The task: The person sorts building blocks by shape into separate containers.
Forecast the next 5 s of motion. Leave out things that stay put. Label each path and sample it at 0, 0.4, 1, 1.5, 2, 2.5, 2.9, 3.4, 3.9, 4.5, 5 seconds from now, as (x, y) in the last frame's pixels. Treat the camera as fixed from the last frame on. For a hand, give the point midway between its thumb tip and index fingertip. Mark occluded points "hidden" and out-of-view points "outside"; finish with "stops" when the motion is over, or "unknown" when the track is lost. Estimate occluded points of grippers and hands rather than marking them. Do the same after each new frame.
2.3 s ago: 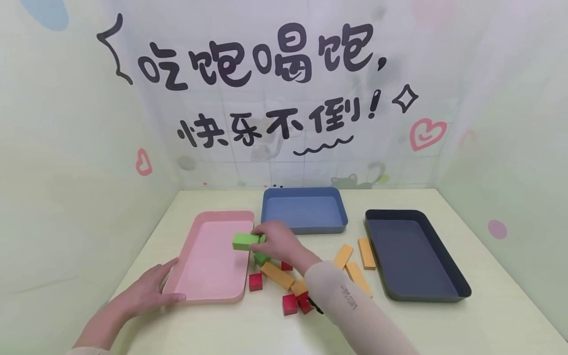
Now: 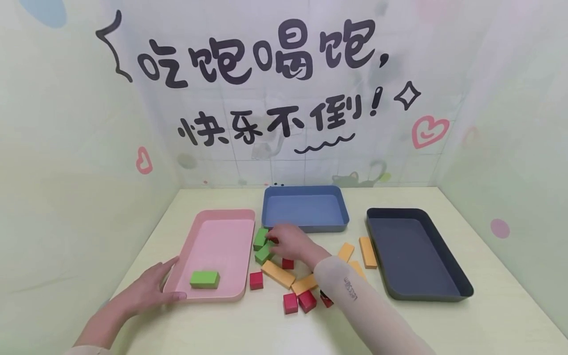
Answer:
green rectangular block: (264, 253) (265, 254) (265, 255) (266, 247) (249, 238) (228, 246) (219, 254) (212, 261) (217, 267) stops
right hand: (259, 243) (261, 248) (264, 253) (265, 245) (247, 238) (227, 245) (216, 253) (210, 258) (213, 251) (249, 230) (254, 233)

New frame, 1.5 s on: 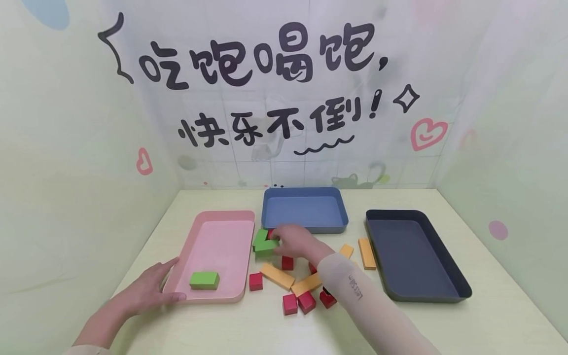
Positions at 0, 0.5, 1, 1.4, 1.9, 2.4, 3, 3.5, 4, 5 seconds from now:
green rectangular block: (266, 248) (249, 239) (228, 246) (219, 255) (212, 261) (216, 268) stops
green rectangular block: (260, 237) (260, 237) (260, 237) (260, 237) (260, 237) (260, 237) (260, 237) (260, 240) (260, 245) (267, 252)
right hand: (265, 245) (247, 239) (227, 245) (216, 254) (210, 259) (213, 251) (248, 231) (254, 234) (255, 238) (263, 249)

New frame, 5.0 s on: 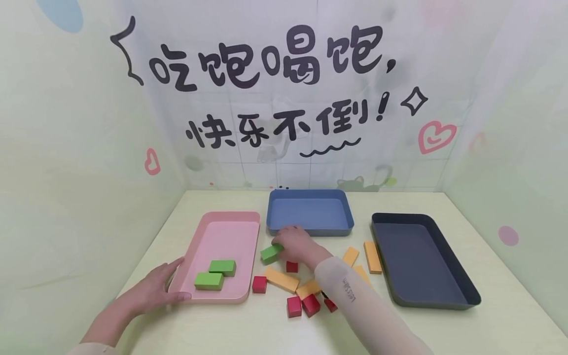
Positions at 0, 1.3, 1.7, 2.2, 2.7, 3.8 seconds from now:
green rectangular block: (272, 253) (244, 236) (228, 241) (229, 258) stops
left hand: (179, 275) (179, 275) (179, 275) (179, 275) (178, 275) (192, 249)
right hand: (268, 250) (240, 238) (227, 242) (221, 243) (238, 232) (310, 214)

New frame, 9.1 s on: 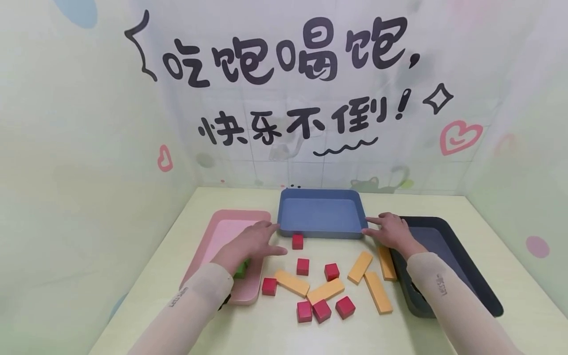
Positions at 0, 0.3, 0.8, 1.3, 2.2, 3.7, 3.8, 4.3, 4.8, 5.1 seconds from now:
red cube: (269, 286) (269, 286) (269, 286) (269, 286) (272, 275) (309, 207) (311, 209) (318, 218) (315, 225) (315, 225)
left hand: (276, 238) (277, 240) (270, 261) (266, 284) (268, 274) (304, 206) (305, 208) (312, 218) (306, 210) (302, 208)

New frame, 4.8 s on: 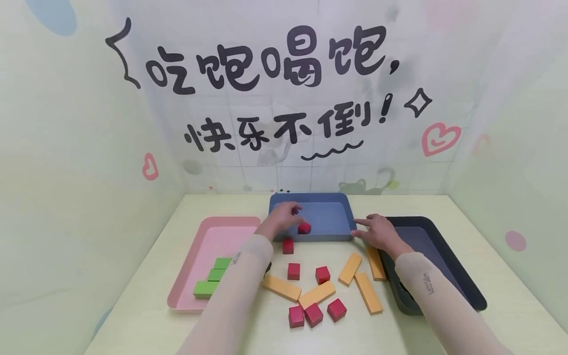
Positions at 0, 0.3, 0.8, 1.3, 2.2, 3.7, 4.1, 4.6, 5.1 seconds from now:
red cube: (288, 247) (288, 247) (288, 247) (288, 247) (288, 247) (290, 247) (285, 227) (284, 198) (289, 205)
left hand: (296, 214) (291, 212) (282, 220) (278, 239) (283, 248) (282, 248) (277, 227) (275, 199) (280, 206)

